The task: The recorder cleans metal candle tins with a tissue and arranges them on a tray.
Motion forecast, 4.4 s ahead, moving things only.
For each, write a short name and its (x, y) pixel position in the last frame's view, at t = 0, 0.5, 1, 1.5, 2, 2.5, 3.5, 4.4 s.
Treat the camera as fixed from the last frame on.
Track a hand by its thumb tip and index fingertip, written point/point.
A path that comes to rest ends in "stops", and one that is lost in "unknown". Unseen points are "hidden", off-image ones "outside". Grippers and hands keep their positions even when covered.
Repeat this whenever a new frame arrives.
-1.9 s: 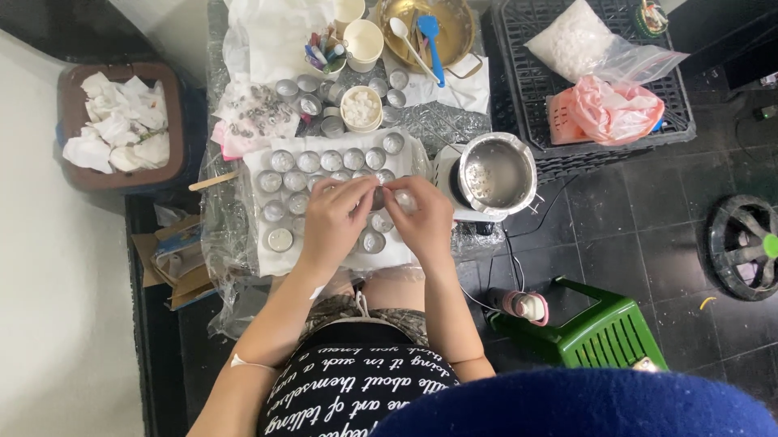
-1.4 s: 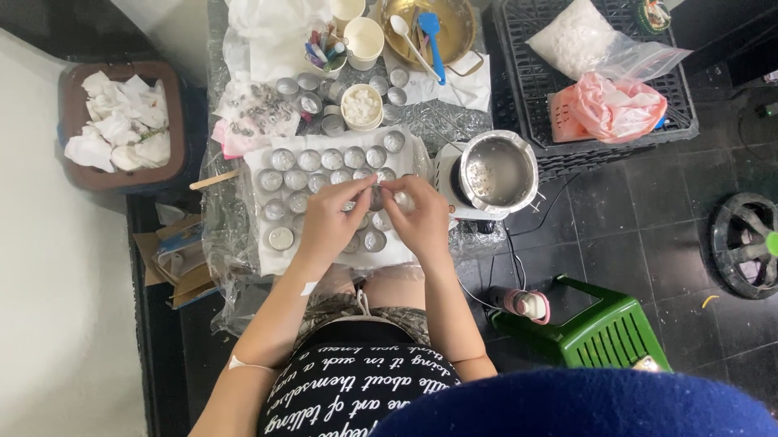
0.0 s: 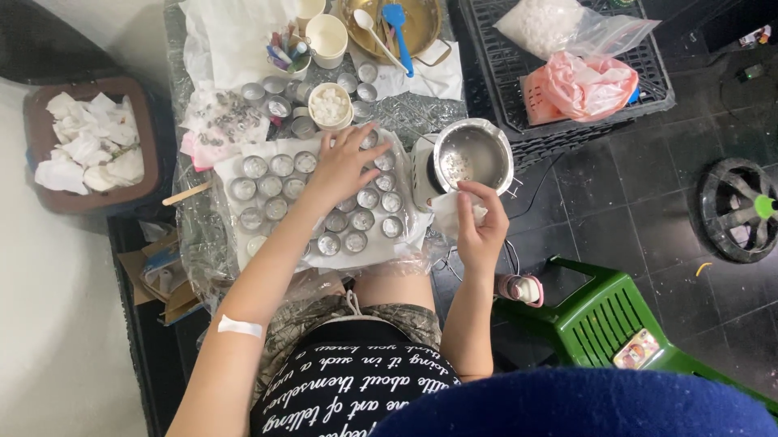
white tissue: (452, 215) (444, 215) (435, 218) (418, 214) (409, 194) (392, 196) (430, 193) (414, 191)
small metal candle tin: (368, 138) (368, 138) (364, 137) (362, 135) (368, 185) (386, 203) (377, 209) (369, 203)
left hand: (377, 176)/(388, 147) (370, 166)/(379, 145) (355, 146)/(354, 142) (359, 150)/(357, 138) (380, 191)/(376, 171) (375, 202)/(386, 202) (354, 209)/(370, 208) (370, 214)/(364, 200)
right hand: (463, 196)/(464, 186) (451, 198)/(451, 190) (442, 200)/(440, 193) (429, 192)/(423, 189) (440, 189)/(434, 162) (394, 186)/(383, 174) (427, 197)/(438, 177) (401, 202)/(411, 179)

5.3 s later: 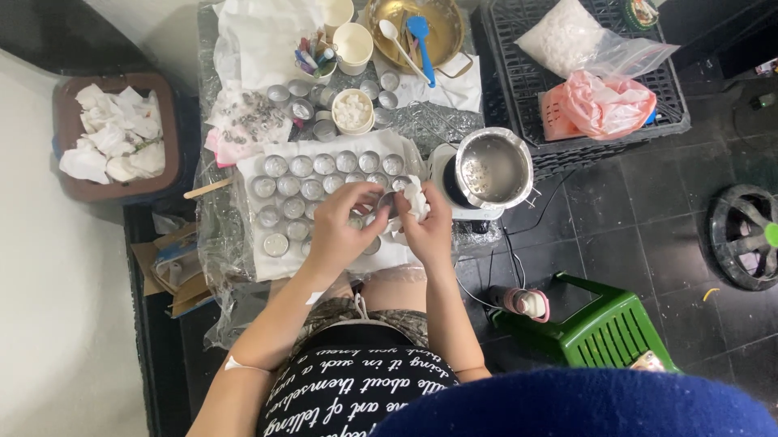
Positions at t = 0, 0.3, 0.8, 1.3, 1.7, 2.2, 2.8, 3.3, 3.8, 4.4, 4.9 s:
white tissue: (415, 200) (405, 206) (415, 212) (508, 220) (496, 211) (477, 206) (405, 196) (388, 204) (402, 201) (409, 200) (416, 201)
small metal candle tin: (388, 203) (379, 205) (367, 160) (396, 136) (388, 137) stops
small metal candle tin: (370, 161) (370, 161) (370, 161) (370, 161) (370, 161) (371, 139) (389, 213) (373, 202) (380, 203) (389, 208) (396, 205)
left hand: (385, 208)/(380, 187) (369, 197)/(370, 188) (372, 157)/(369, 156) (392, 133)/(393, 131) (365, 142)/(363, 143) (364, 132)/(364, 124) (390, 220)/(393, 200) (382, 205)/(376, 188) (382, 201)/(380, 191) (387, 208)/(390, 194) (394, 216)/(389, 192)
right hand: (396, 198)/(405, 199) (385, 209)/(390, 191) (394, 207)/(399, 187) (493, 208)/(501, 190) (482, 203)/(484, 188) (469, 202)/(466, 184) (399, 203)/(393, 191) (392, 213)/(396, 181) (394, 212)/(397, 183) (399, 212)/(397, 189) (410, 204)/(408, 185)

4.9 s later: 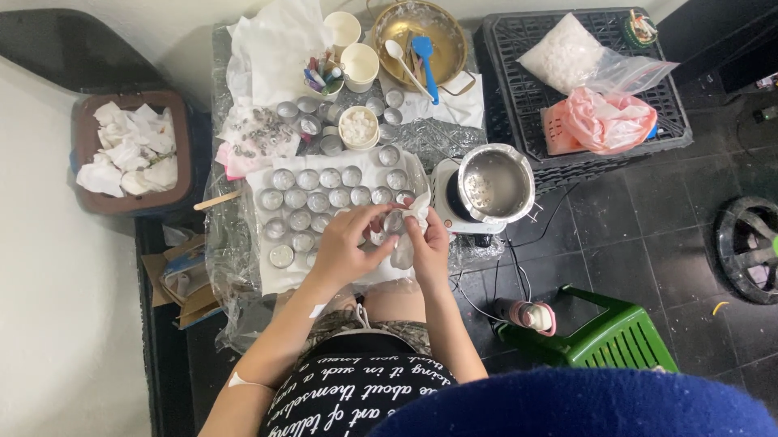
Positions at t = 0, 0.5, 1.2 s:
right hand: (409, 219)/(408, 201) (423, 212)/(413, 202) (400, 230)/(399, 201)

